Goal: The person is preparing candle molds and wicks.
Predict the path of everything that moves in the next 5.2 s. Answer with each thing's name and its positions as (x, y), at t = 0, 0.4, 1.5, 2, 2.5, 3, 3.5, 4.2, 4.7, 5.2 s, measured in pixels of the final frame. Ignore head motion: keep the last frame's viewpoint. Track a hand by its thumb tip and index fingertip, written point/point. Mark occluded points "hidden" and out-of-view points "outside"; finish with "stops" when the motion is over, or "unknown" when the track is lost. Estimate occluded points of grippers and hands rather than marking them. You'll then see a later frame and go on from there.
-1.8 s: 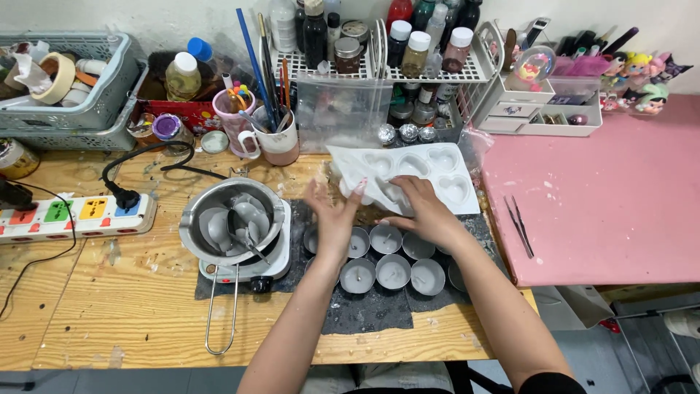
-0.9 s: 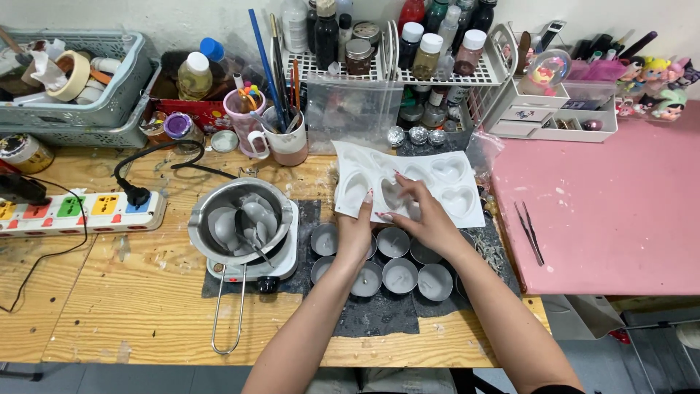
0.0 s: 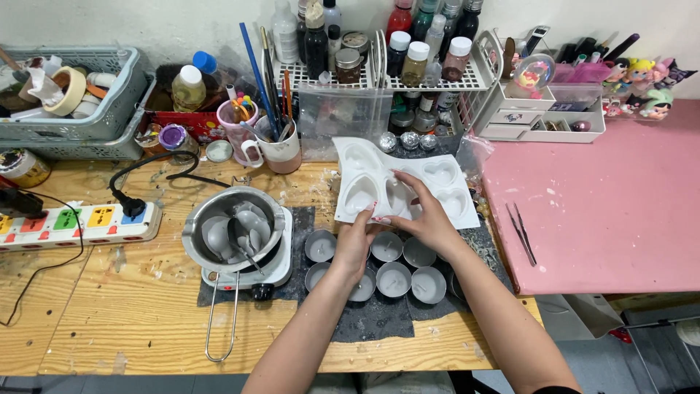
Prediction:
gray wax piece: (398, 197) (394, 198) (398, 199) (402, 201) (400, 202) (415, 195) (415, 194) (400, 194) (402, 204) (405, 220)
left hand: (369, 208)/(376, 202) (357, 206)/(366, 196) (378, 196)/(373, 211) (362, 193)/(367, 185) (360, 191)/(369, 185) (365, 195)/(361, 186) (353, 197)/(330, 175) (387, 196)/(381, 182) (407, 208)/(398, 198) (396, 205)/(409, 218)
right hand: (388, 222)/(400, 171) (418, 186)/(427, 177) (386, 210)/(407, 188) (386, 214)/(407, 193) (406, 195)/(407, 199) (428, 185)/(422, 188) (432, 183)/(424, 185) (422, 184)/(415, 189) (420, 206)/(412, 212) (421, 212)/(411, 218)

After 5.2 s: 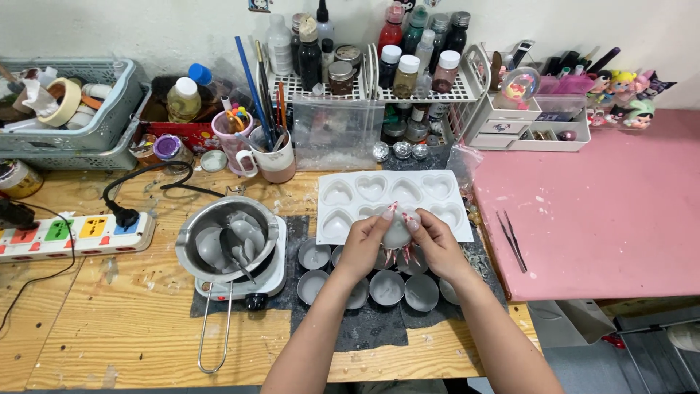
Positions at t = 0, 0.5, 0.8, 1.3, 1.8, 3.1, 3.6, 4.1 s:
gray wax piece: (396, 230) (395, 227) (401, 233) (401, 242) (401, 253) (392, 251) stops
left hand: (387, 215)/(400, 228) (395, 221)/(379, 191) (416, 257)/(402, 205) (411, 260)/(382, 241) (408, 270)/(384, 293) (392, 237)/(398, 257) (387, 237)/(398, 248) (383, 236)/(393, 258)
right hand: (411, 222)/(402, 228) (410, 222)/(404, 231) (419, 216)/(401, 216) (414, 221)/(410, 233) (407, 255)/(399, 236) (408, 238)/(396, 234) (401, 237)/(394, 246) (397, 243)/(402, 245)

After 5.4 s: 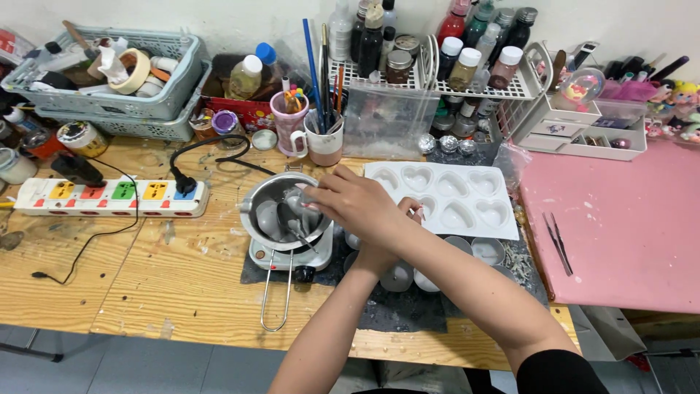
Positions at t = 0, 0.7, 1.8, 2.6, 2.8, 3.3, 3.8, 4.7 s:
white silicone heart mold: (440, 199) (436, 197) (429, 192) stops
left hand: (423, 215)/(418, 213) (396, 219)/(394, 196) (376, 210)/(384, 198) (414, 227)/(409, 223) stops
right hand: (316, 210)/(305, 192) (483, 188)/(481, 176) (500, 201)/(503, 190) (390, 183)/(387, 171) (381, 177)/(382, 157) (377, 167)/(379, 162) (388, 177)/(376, 171) (376, 173)/(381, 171)

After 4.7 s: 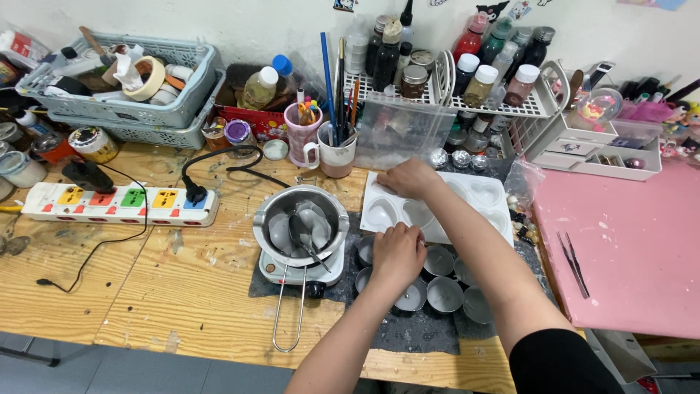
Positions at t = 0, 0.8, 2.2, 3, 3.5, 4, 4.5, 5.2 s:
white silicone heart mold: (435, 208) (443, 207) (432, 202) (428, 206) (428, 204) (426, 204) (421, 206) (426, 210)
left hand: (420, 245)/(416, 240) (418, 233)/(408, 208) (447, 208)/(443, 187) (473, 198)/(442, 186) (465, 191)/(454, 192) (454, 188)/(449, 187) (337, 218)/(333, 245) (407, 250)/(405, 233)
right hand: (385, 185)/(390, 183) (493, 191)/(502, 181) (487, 184)/(473, 185) (484, 182)/(475, 180) (480, 182)/(471, 179) (477, 182)/(472, 178) (478, 182)/(475, 175) (481, 191)/(498, 167)

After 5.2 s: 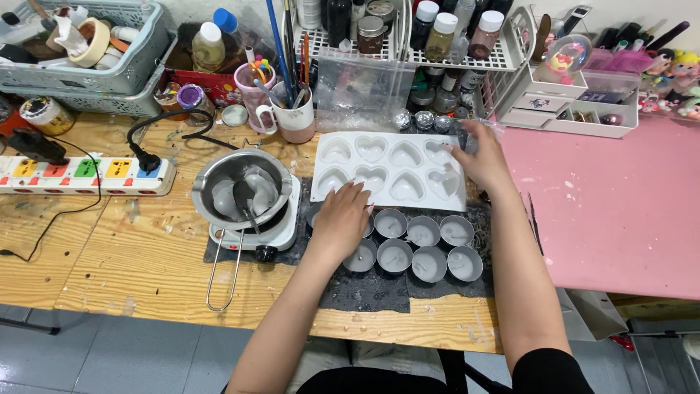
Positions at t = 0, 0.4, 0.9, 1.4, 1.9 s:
left hand: (367, 210)/(367, 193) (394, 251)/(395, 209) (409, 278)/(405, 219) (407, 276)/(408, 222) (379, 274)/(386, 247)
right hand: (448, 149)/(466, 123) (450, 206)/(447, 177) (424, 250)/(419, 230) (435, 239)/(435, 225) (450, 283)/(446, 261)

